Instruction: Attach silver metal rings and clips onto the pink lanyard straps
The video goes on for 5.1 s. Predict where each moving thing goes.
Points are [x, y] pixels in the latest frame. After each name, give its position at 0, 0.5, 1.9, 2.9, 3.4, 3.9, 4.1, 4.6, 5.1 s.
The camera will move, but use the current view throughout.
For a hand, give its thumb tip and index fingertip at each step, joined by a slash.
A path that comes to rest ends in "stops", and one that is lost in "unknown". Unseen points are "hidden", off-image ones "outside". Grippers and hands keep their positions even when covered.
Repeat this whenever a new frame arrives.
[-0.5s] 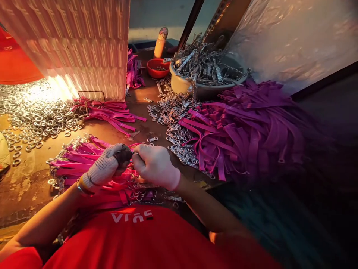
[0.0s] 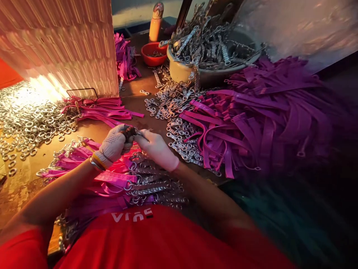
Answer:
pink lanyard strap: hidden [124, 125] [112, 159] [95, 152] [111, 156] hidden hidden hidden hidden
silver metal clip: [138, 133] [133, 130] [120, 149] [130, 145] [149, 150] hidden hidden hidden hidden
silver metal clip: hidden hidden hidden hidden hidden [181, 143] [187, 142] [109, 167] [116, 161]
handful of silver metal rings: [128, 139] hidden hidden hidden [72, 180] [102, 182] [95, 185] [97, 188] [99, 192]
left hand: [134, 135]/[132, 136] [124, 137]/[125, 134] [113, 164]/[113, 167] [74, 158]/[79, 155] [74, 156]/[90, 151] [107, 160]/[116, 163] [99, 161]/[114, 167] [108, 174]/[111, 152] [106, 177]/[109, 182]
right hand: [136, 137]/[136, 142] [138, 131]/[133, 129] [117, 161]/[116, 156] [115, 163]/[126, 152] [195, 149]/[192, 146] [184, 142]/[184, 142] [195, 132]/[193, 132] [110, 176]/[102, 168] [116, 167]/[108, 158]

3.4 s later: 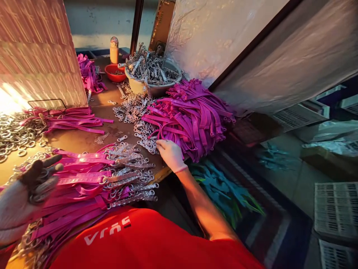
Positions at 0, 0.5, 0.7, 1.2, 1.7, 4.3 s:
silver metal clip: hidden [146, 142] [148, 138] [80, 167] [85, 160] [78, 155]
handful of silver metal rings: [40, 188] [76, 183] [69, 187] [71, 189] [73, 190] hidden
left hand: [43, 161]/[61, 157] [80, 158]/[90, 162] [71, 162]/[88, 166] [82, 169]/[83, 152] [80, 173]/[84, 180] [82, 172]/[82, 170]
right hand: [157, 143]/[154, 142] [149, 140]/[148, 140] [152, 129]/[152, 130] [83, 172]/[75, 167] [89, 162]/[81, 157] [81, 162]/[77, 157]

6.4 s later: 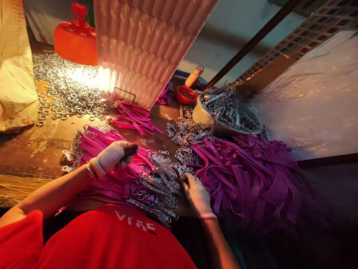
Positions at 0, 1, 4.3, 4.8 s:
silver metal clip: [184, 177] [146, 151] hidden hidden
handful of silver metal rings: [126, 157] [128, 161] hidden [131, 141]
left hand: [138, 147]/[132, 158] [140, 156]/[136, 162] unknown
right hand: [186, 183]/[183, 176] [149, 154]/[146, 147] [187, 120]/[187, 121] [213, 108]/[210, 113]

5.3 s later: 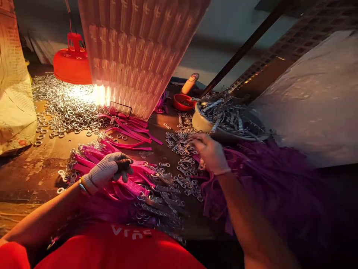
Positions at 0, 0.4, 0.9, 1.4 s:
silver metal clip: [191, 140] [156, 172] [154, 165] [152, 179]
handful of silver metal rings: [123, 170] [132, 184] hidden hidden
left hand: [134, 162]/[131, 165] [147, 175]/[139, 181] [149, 187]/[149, 164] [151, 188]/[146, 184]
right hand: [195, 140]/[189, 137] [161, 175]/[154, 164] [151, 172]/[147, 163] [149, 180]/[149, 181]

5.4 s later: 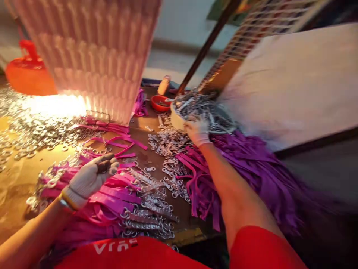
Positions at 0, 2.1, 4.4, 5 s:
pink lanyard strap: hidden hidden [95, 164] [101, 173]
left hand: [107, 167]/[111, 156] [111, 223]/[116, 206] [90, 193]/[101, 182] [105, 193]/[105, 195]
right hand: [185, 124]/[181, 127] [116, 209]/[121, 208] [102, 186]/[104, 182] [109, 192]/[113, 177]

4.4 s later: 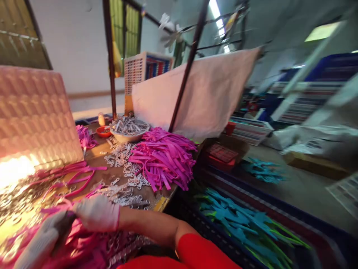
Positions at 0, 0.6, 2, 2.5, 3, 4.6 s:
pink lanyard strap: [63, 203] [72, 210] hidden hidden hidden hidden
left hand: [64, 228]/[74, 218] [81, 224]/[83, 228] [82, 232]/[91, 224] [84, 225]/[89, 220] [60, 235]/[69, 225] outside/[80, 239]
right hand: [76, 219]/[77, 215] [85, 222]/[84, 208] unknown

